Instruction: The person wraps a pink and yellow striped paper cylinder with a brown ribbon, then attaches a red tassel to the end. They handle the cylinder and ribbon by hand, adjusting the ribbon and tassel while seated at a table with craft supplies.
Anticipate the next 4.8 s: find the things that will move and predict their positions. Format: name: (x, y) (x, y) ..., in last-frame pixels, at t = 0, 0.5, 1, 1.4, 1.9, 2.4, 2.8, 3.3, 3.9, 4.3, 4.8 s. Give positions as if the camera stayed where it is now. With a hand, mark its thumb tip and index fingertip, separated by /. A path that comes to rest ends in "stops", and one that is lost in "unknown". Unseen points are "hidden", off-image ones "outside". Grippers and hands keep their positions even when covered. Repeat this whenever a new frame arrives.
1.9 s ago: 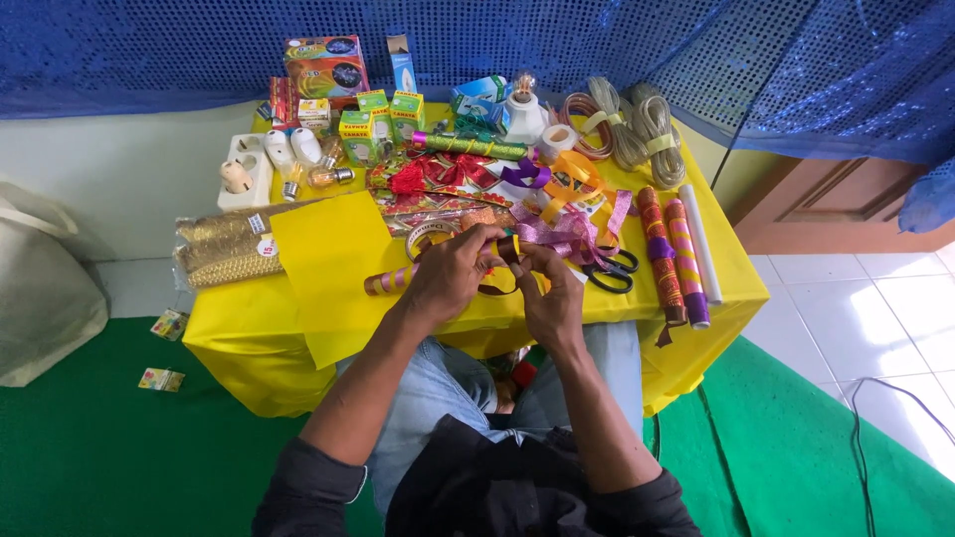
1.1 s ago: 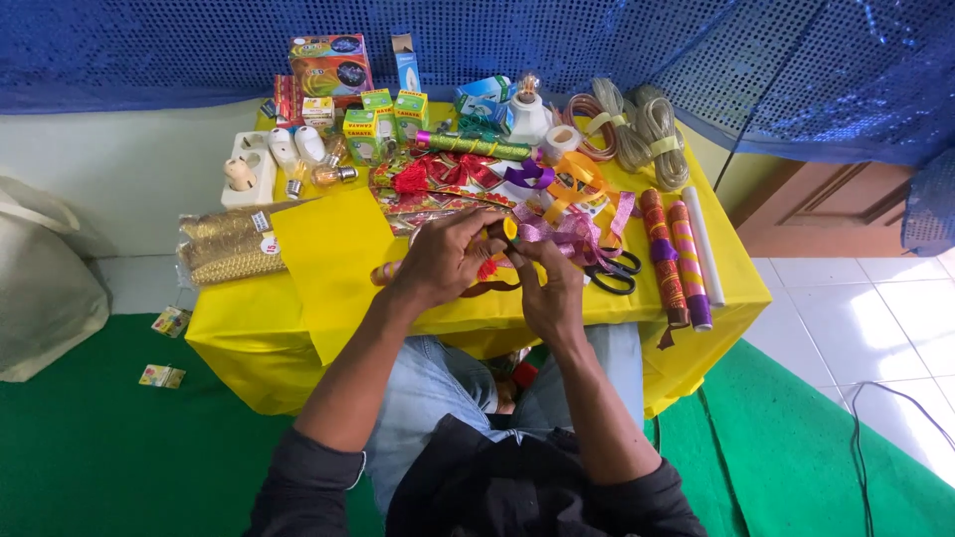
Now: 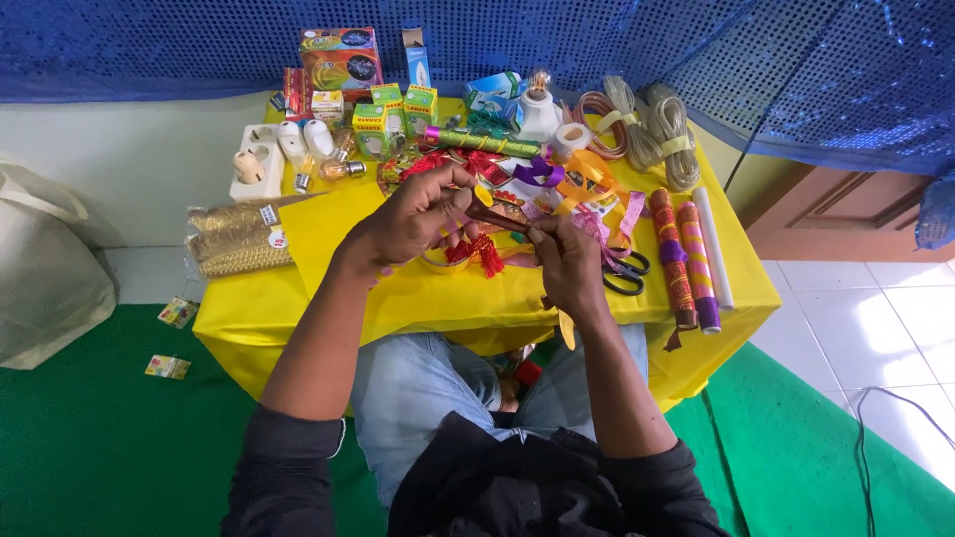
pink and yellow striped paper cylinder: (436, 234) (438, 242) (439, 251) (443, 235) (450, 243) (455, 249) (453, 246) (443, 241) (446, 241) (459, 263) (460, 255)
brown ribbon: (501, 219) (503, 222) (508, 221) (508, 215) (507, 229) (515, 235) (517, 230) (521, 226) (524, 232) (533, 244) (531, 243)
left hand: (468, 195)/(482, 201) (480, 210)/(485, 206) (496, 235)/(488, 206) (492, 212)/(502, 192) (492, 249)/(485, 222) (513, 238)/(503, 226) (507, 235)/(505, 231) (503, 230)/(500, 214) (503, 229)/(499, 215) (527, 251)/(514, 235) (515, 246)/(512, 240)
right hand: (542, 230)/(531, 229) (542, 236)/(531, 236) (547, 238)/(538, 238) (538, 242)/(528, 245) (524, 248)/(514, 252) (530, 251)/(518, 253) (536, 241)/(527, 243) (536, 240)/(527, 248) (533, 249)/(524, 247) (532, 253)/(525, 254) (531, 257)/(523, 260)

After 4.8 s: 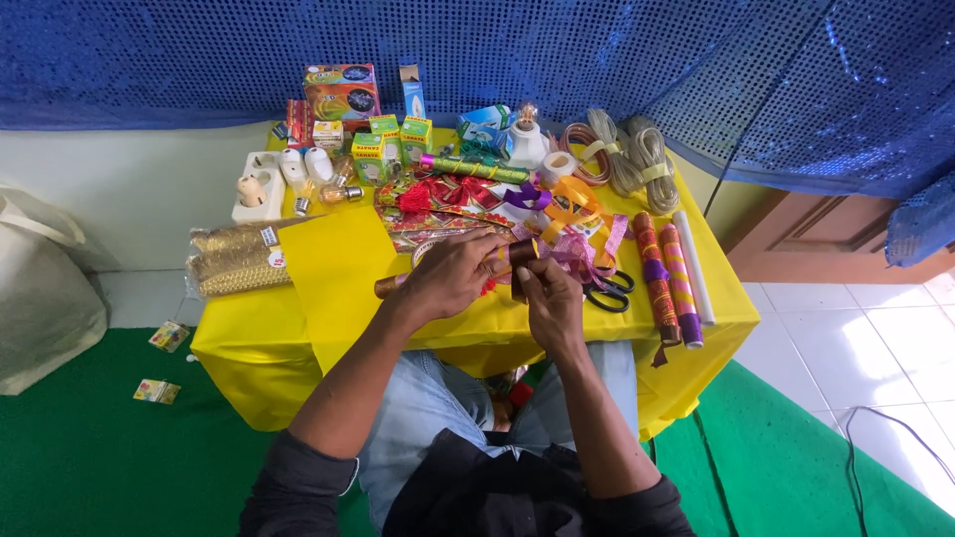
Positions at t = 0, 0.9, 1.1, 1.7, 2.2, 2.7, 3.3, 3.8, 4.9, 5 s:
pink and yellow striped paper cylinder: (455, 268) (455, 271) (458, 277) (457, 275) (458, 273) (459, 280) (463, 285) (465, 292) (491, 324) (492, 325)
brown ribbon: (522, 258) (519, 258) (520, 259) (519, 257) (521, 258) (521, 261) (520, 258) (509, 243) (512, 264) (511, 263)
left hand: (507, 260)/(504, 255) (500, 255)/(505, 253) (508, 284)/(501, 258) (504, 261)/(503, 251) (501, 259)/(492, 269) (504, 287)/(500, 265) (517, 267)/(508, 273) (503, 249)/(498, 275) (493, 268)/(513, 272) (489, 267)/(511, 273)

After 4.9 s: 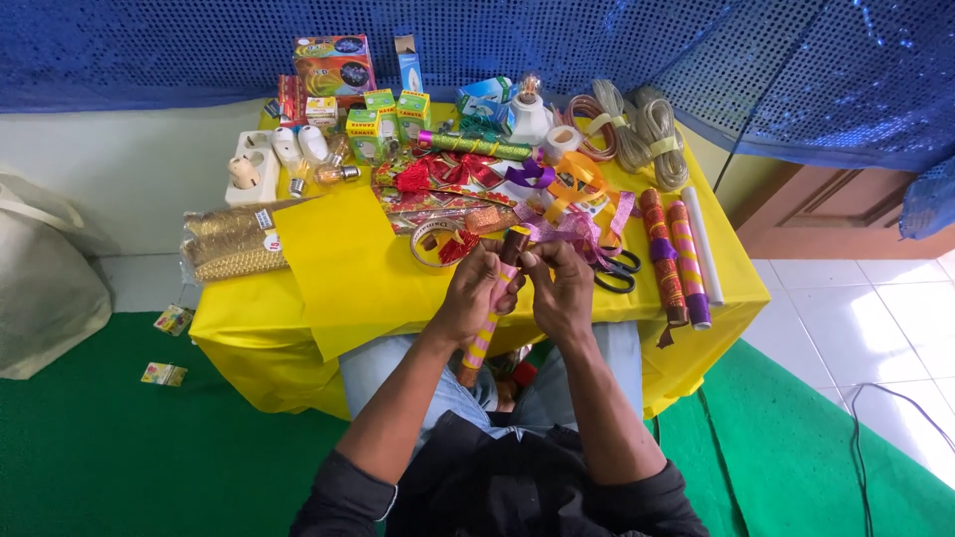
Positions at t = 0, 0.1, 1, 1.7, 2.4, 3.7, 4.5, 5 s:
pink and yellow striped paper cylinder: (491, 309) (492, 310) (500, 310) (441, 295) (446, 297) (452, 303) stops
brown ribbon: (512, 246) (511, 246) (506, 243) (417, 234) (430, 238) (444, 241) stops
left hand: (492, 252)/(512, 255) (488, 250)/(511, 256) (496, 255)/(511, 274) (415, 244)/(431, 246) (423, 247)/(443, 236) (440, 253)/(458, 257) (432, 255)/(449, 251) (441, 253)/(458, 247)
right hand: (533, 255)/(527, 257) (527, 254)/(522, 257) (510, 249)/(516, 253) (474, 238)/(478, 232) (481, 237)/(479, 236) (484, 245)/(478, 249) stops

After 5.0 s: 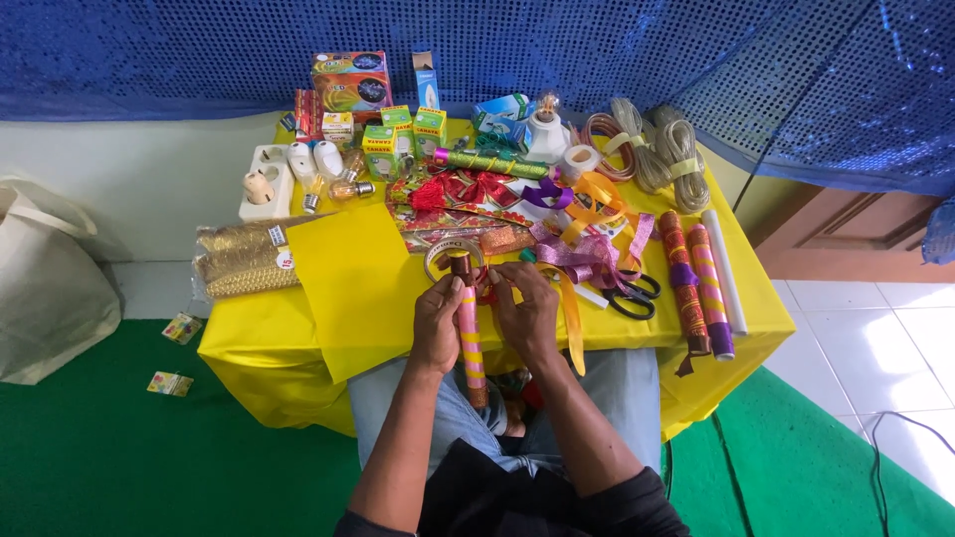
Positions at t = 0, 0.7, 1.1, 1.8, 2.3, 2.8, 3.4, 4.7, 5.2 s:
brown ribbon: (461, 267) (470, 272) (472, 273) (473, 273) (461, 272) (455, 271) (458, 270) (436, 266) (451, 272)
left hand: (458, 279)/(476, 272) (467, 284)/(483, 283) (471, 286)/(488, 281) (471, 288)/(487, 281) (462, 283)/(477, 279) (454, 284)/(468, 275) (455, 280)/(471, 268) (430, 276)/(459, 264) (441, 284)/(467, 279)
right hand: (499, 274)/(489, 272) (512, 268)/(502, 275) (514, 265)/(506, 277) (516, 265)/(508, 282) (512, 267)/(505, 279) (535, 258)/(523, 267) (530, 252)/(523, 254) (520, 270)/(515, 274) (519, 270)/(511, 277)

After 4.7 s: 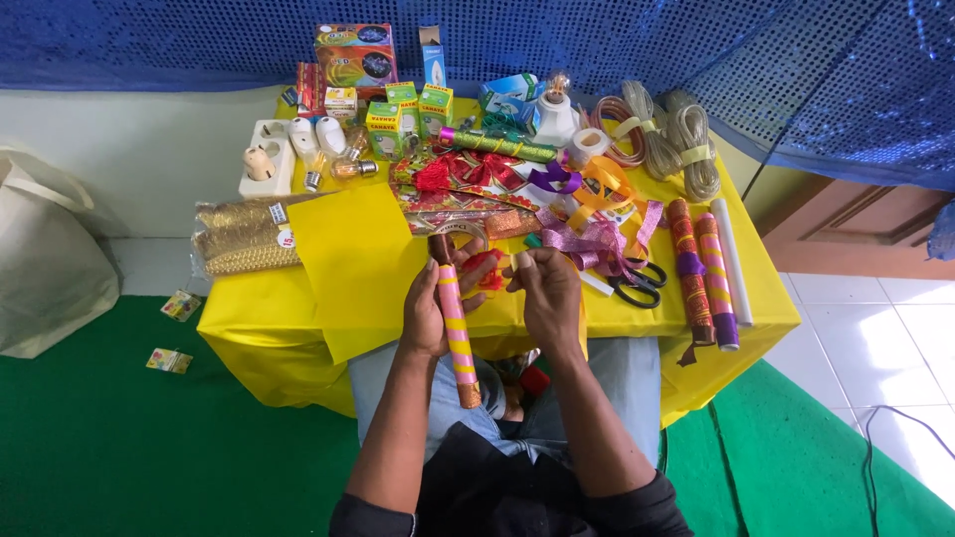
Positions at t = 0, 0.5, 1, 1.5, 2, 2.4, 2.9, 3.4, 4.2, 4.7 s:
brown ribbon: (440, 249) (455, 256) (451, 255) (452, 257) (452, 257) (456, 261) (461, 260) (462, 261) (465, 262) (455, 257)
left hand: (434, 260)/(464, 248) (445, 268)/(471, 263) (444, 266)/(470, 260) (441, 270)/(467, 264) (443, 270)/(468, 263) (447, 274)/(473, 266) (453, 277)/(475, 269) (460, 276)/(479, 263) (466, 274)/(484, 258) (459, 270)/(471, 249)
right hand: (526, 255)/(520, 260) (525, 255)/(516, 263) (510, 263)/(506, 264) (510, 268)/(502, 273) (525, 267)/(506, 271) (521, 269)/(504, 272) (515, 268)/(515, 259) (488, 281)/(490, 268) (488, 279)/(481, 274) (477, 278)/(465, 271)

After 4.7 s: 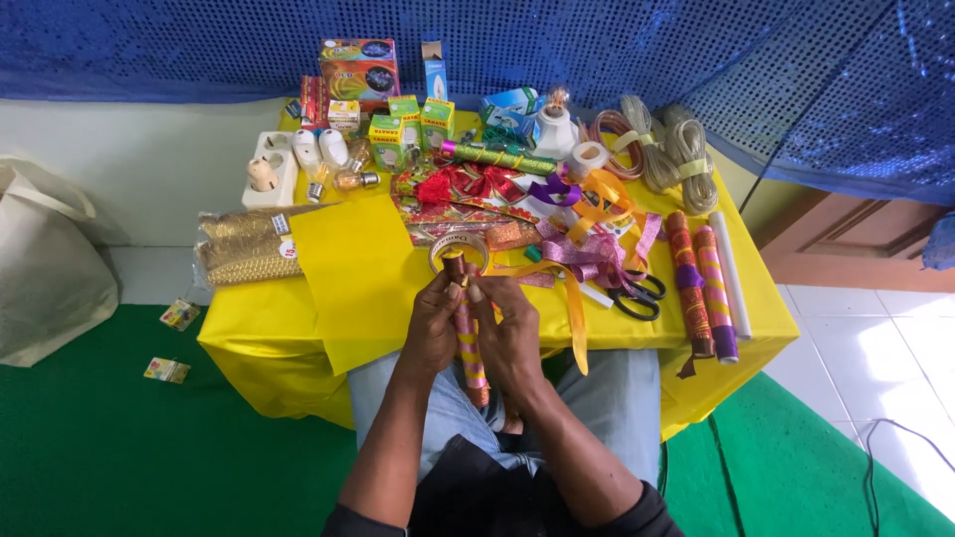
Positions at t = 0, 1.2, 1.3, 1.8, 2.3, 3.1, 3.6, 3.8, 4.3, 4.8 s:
pink and yellow striped paper cylinder: (467, 333) (463, 314) (466, 299) (472, 269) (477, 270) (471, 256) (478, 265) (476, 267) (397, 249) (375, 251)
brown ribbon: (455, 268) (435, 251) (434, 237) (433, 217) (440, 221) (404, 216) (408, 246) (404, 248) (318, 251) (295, 229)
left hand: (459, 281)/(471, 260) (422, 262)/(454, 255) (421, 254)/(451, 242) (436, 234)/(452, 214) (444, 243)/(455, 218) (416, 237)/(428, 210) (478, 263)/(449, 233) (480, 270)/(449, 237) (398, 247)/(359, 229) (382, 251)/(346, 242)
right hand: (477, 290)/(465, 282) (477, 313)/(493, 265) (479, 320)/(489, 275) (493, 312)/(498, 275) (503, 315)/(505, 282) (539, 299)/(545, 270) (550, 295)/(559, 263) (544, 294)/(547, 271) (590, 278)/(588, 257) (472, 325)/(479, 296)

